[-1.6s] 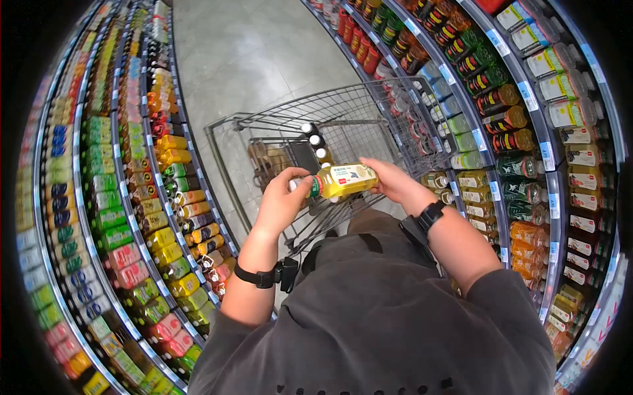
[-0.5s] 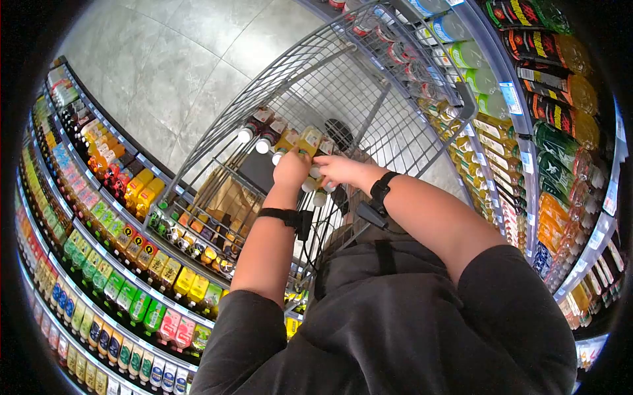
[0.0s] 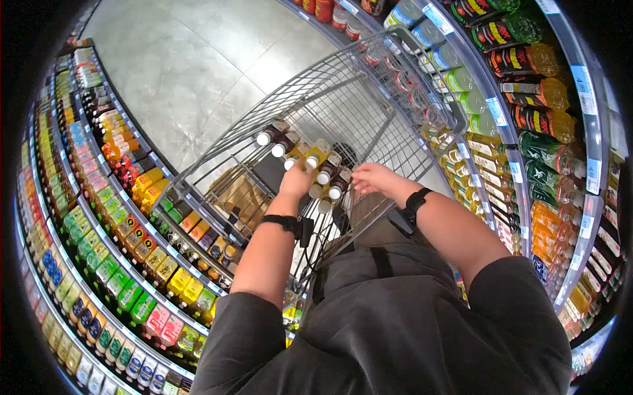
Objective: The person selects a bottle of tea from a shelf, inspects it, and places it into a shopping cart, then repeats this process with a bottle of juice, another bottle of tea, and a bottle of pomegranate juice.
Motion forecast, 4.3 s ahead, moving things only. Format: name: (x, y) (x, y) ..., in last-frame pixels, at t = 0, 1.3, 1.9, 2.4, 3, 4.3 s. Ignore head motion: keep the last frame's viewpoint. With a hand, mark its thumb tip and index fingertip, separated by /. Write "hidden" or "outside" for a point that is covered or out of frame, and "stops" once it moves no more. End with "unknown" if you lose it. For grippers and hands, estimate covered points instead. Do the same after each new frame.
yellow tea bottle with white cap and green neck label: hidden (582, 303) (582, 303) (582, 303) (582, 303) (569, 326)
left hand: (310, 167)/(300, 156) (278, 330)/(276, 335) (402, 311)/(410, 308) (516, 303)/(523, 298) (562, 315)/(571, 312) (565, 324)/(576, 326)
right hand: (352, 175)/(351, 175) (435, 355)/(430, 357) (494, 350)/(497, 333) (516, 347)/(522, 334) (542, 338)/(555, 329) (556, 344)/(570, 335)

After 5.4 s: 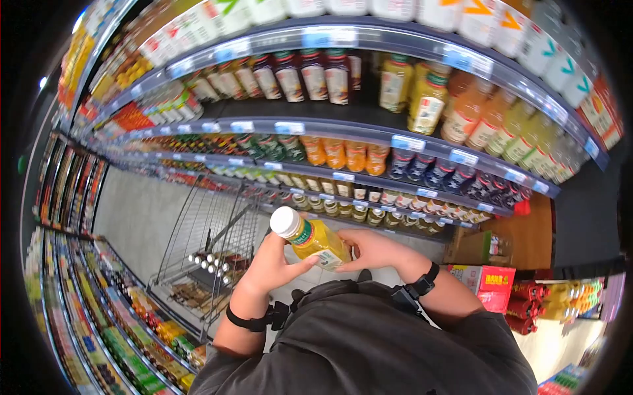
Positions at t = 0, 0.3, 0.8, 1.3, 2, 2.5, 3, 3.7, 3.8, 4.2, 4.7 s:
yellow tea bottle with white cap and green neck label: (314, 240) (241, 278) (184, 301) (186, 308) (176, 270) (194, 251) (207, 251) stops
left hand: (319, 261)/(304, 217) (209, 295)/(214, 269) (164, 315)/(161, 308) (166, 323)/(170, 323) (158, 277)/(160, 281) (183, 249)/(182, 255) (204, 250)/(201, 254) (196, 257)/(198, 258) (191, 261)/(193, 262) (159, 299)/(160, 297) (175, 317)/(175, 313)
right hand: (338, 272)/(329, 244) (276, 290)/(266, 269) (192, 295)/(195, 291) (185, 295)/(195, 298) (176, 255)/(181, 259) (193, 249)/(200, 248) (200, 253)/(206, 253) (209, 238)/(218, 238) (208, 236)/(216, 238) (201, 243)/(203, 245) (235, 244)/(233, 243)

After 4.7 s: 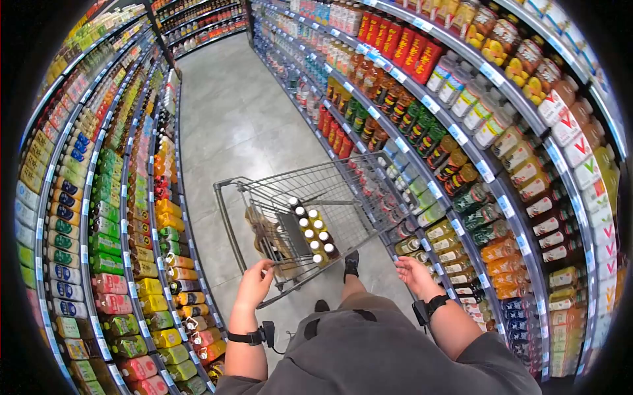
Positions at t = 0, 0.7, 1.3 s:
left hand: (271, 271)/(271, 264) (417, 282)/(418, 274) (501, 318)/(503, 313)
right hand: (405, 263)/(400, 258) (476, 328)/(473, 322) (501, 371)/(500, 366)

